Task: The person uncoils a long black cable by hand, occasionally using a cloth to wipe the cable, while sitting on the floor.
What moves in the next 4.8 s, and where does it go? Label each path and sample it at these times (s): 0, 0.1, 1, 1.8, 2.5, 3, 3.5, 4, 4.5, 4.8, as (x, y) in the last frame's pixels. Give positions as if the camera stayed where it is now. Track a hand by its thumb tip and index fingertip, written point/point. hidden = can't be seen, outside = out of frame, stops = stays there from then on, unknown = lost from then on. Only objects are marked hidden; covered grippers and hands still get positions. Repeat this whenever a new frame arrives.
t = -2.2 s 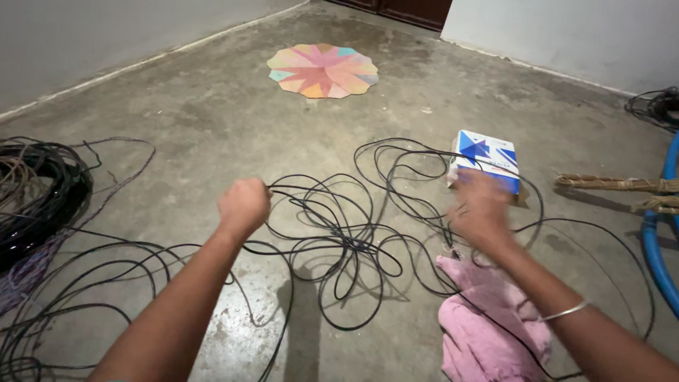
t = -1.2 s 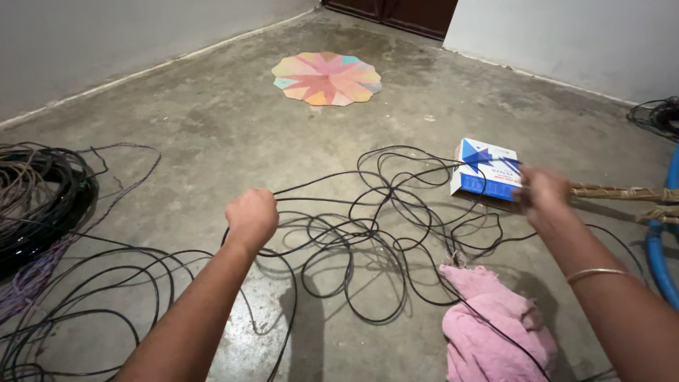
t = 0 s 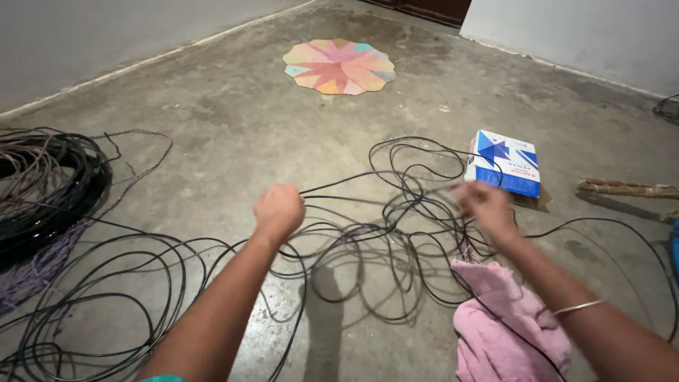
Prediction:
long black cable: (382, 225) (389, 215) (372, 238) (405, 189) (371, 189) (343, 251) (347, 229) (313, 210) (314, 220) (316, 217)
left hand: (299, 200)/(294, 201) (297, 198)/(290, 200) (314, 198)/(306, 199) (293, 185)/(290, 188) (234, 171)/(230, 172) (253, 188)/(247, 188) (259, 179)/(252, 182) (167, 193)/(156, 196) (243, 197)/(234, 199) (255, 195)/(249, 198)
right hand: (460, 192)/(452, 189) (509, 175)/(501, 172) (402, 241)/(398, 230) (530, 167)/(520, 169) (618, 184)/(608, 183) (487, 208)/(480, 191) (373, 220)/(370, 226) (569, 199)/(563, 197) (421, 224)/(418, 202) (353, 260)/(352, 241)

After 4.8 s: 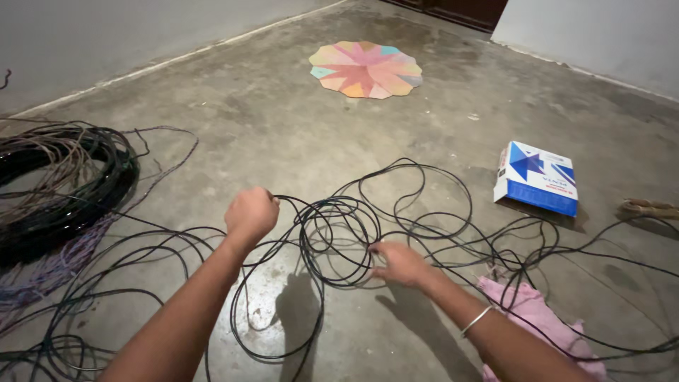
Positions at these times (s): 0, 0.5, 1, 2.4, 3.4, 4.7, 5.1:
long black cable: (337, 225) (344, 216) (348, 220) (344, 218) (365, 209) (376, 225) (399, 179)
left hand: (277, 200)/(270, 203) (223, 194)/(217, 199) (262, 199)/(255, 206) (246, 183)/(237, 189) (268, 190)/(261, 194) (310, 185)/(299, 188) (302, 174)/(295, 178)
right hand: (373, 271)/(373, 252) (536, 202)/(533, 203) (395, 204)/(380, 173) (500, 197)/(519, 197) (457, 177)/(450, 183) (404, 221)/(412, 216) (496, 155)/(489, 161)

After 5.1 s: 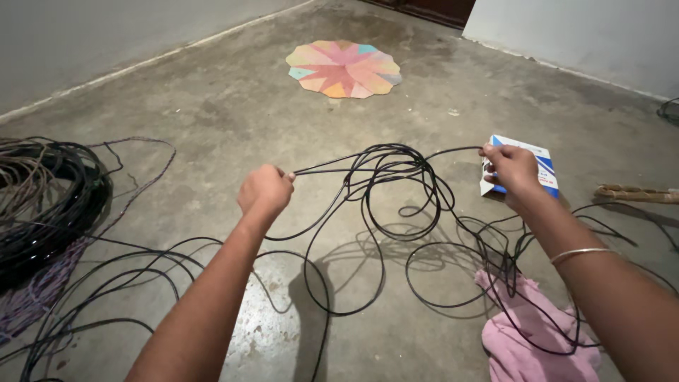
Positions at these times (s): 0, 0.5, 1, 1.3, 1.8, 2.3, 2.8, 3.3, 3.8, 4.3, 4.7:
long black cable: (393, 178) (382, 204) (363, 221) (360, 210) (402, 172) (341, 244) (337, 237) (419, 179) (421, 209) (416, 209) (380, 217)
left hand: (292, 178)/(284, 182) (291, 178)/(288, 187) (318, 187)/(316, 199) (300, 195)/(295, 197) (292, 168)/(287, 179) (230, 191)/(228, 202) (277, 191)/(279, 201) (281, 213)/(292, 204) (285, 290)/(294, 249) (261, 279)/(264, 274) (153, 319)/(156, 321)
right hand: (487, 149)/(480, 156) (487, 185)/(486, 191) (382, 225)/(389, 219) (399, 169)/(393, 178) (496, 156)/(486, 161) (537, 196)/(529, 201) (380, 228)/(393, 179) (477, 179)/(484, 169) (451, 218)/(466, 190) (355, 260)/(332, 234) (255, 317)/(236, 305)

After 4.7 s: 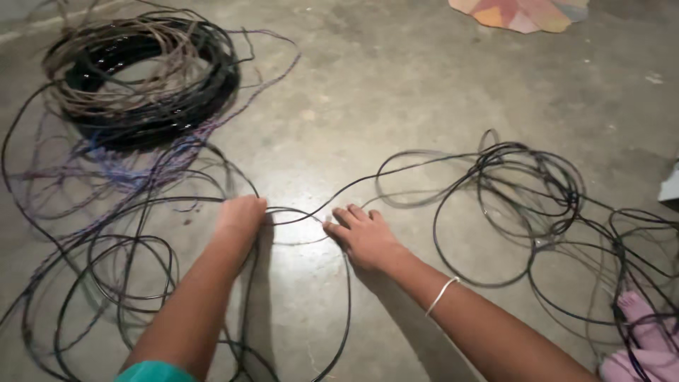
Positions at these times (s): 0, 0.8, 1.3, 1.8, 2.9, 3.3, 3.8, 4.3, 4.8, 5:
long black cable: (499, 186) (486, 191) (484, 186) (493, 189) (561, 175) (584, 197) (584, 192) (525, 123) (517, 137) (525, 132)
left hand: (253, 212)/(254, 214) (261, 210)/(262, 203) (318, 211)/(318, 195) (418, 164)/(424, 146) (423, 114)/(420, 114) (414, 110)/(414, 101) (537, 188)/(535, 174) (455, 89)/(455, 77) (482, 102)/(477, 93) (498, 116)/(493, 106)
right hand: (343, 243)/(327, 226) (430, 230)/(415, 212) (481, 244)/(466, 227) (505, 224)/(496, 199) (630, 165)/(623, 167) (650, 171)/(633, 177) (657, 136)/(636, 144) outside (660, 152)/(675, 109) (552, 137)/(558, 119)

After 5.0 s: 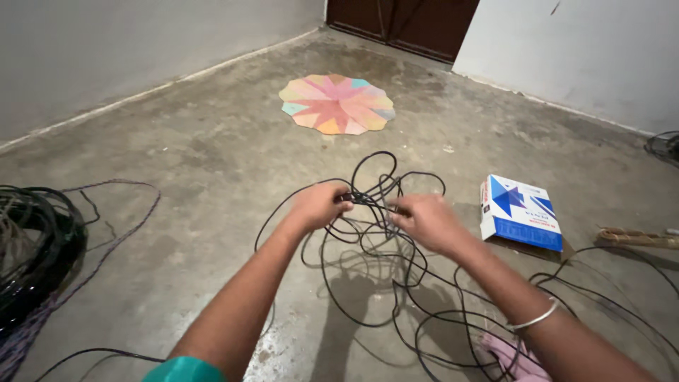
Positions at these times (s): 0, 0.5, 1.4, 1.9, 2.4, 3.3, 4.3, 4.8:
long black cable: (373, 218) (369, 221) (377, 221) (384, 244) (410, 251) (416, 276) (420, 269) (437, 266)
pink cloth: (517, 361) (517, 361) (517, 361) (517, 361) (517, 361) outside outside outside
left hand: (351, 208)/(345, 201) (342, 211)/(342, 206) (373, 196)/(363, 200) (322, 222)/(324, 209) (410, 299)/(412, 268) outside (453, 354)/(453, 327) (457, 324)/(455, 294)
right hand: (391, 219)/(391, 202) (390, 218)/(391, 214) (389, 230)/(407, 182) (438, 233)/(432, 229) (422, 233)/(419, 237) outside outside outside

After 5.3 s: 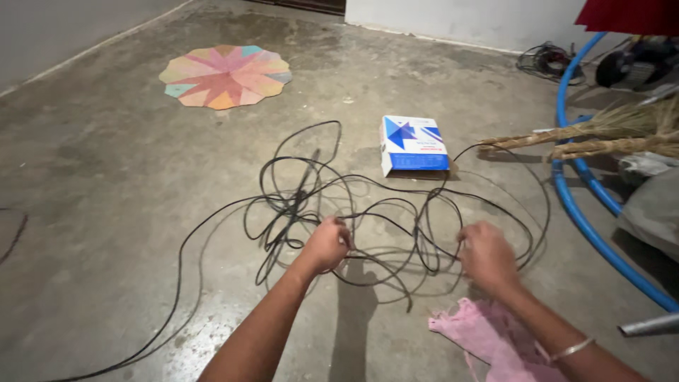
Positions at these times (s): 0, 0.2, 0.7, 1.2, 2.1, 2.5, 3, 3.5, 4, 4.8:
long black cable: (329, 214) (336, 223) (323, 223) (327, 217) (366, 232) (380, 241) (384, 239) (379, 240) (395, 231) (373, 252)
left hand: (347, 249)/(354, 248) (325, 236)/(339, 231) (316, 260)/(316, 250) (359, 303)/(351, 294) (378, 182)/(358, 220) (397, 180)/(394, 194) (407, 164)/(396, 161) (347, 146)/(335, 159) (412, 123)/(411, 148) (400, 136)/(399, 136)
right hand: (465, 252)/(462, 240) (391, 276)/(389, 264) (378, 276)/(375, 272) (408, 230)/(407, 231) (422, 156)/(418, 175) (425, 193)/(414, 196) (477, 139)/(463, 151) (504, 176)/(493, 186) (496, 122)/(493, 116) (406, 139)/(384, 100)

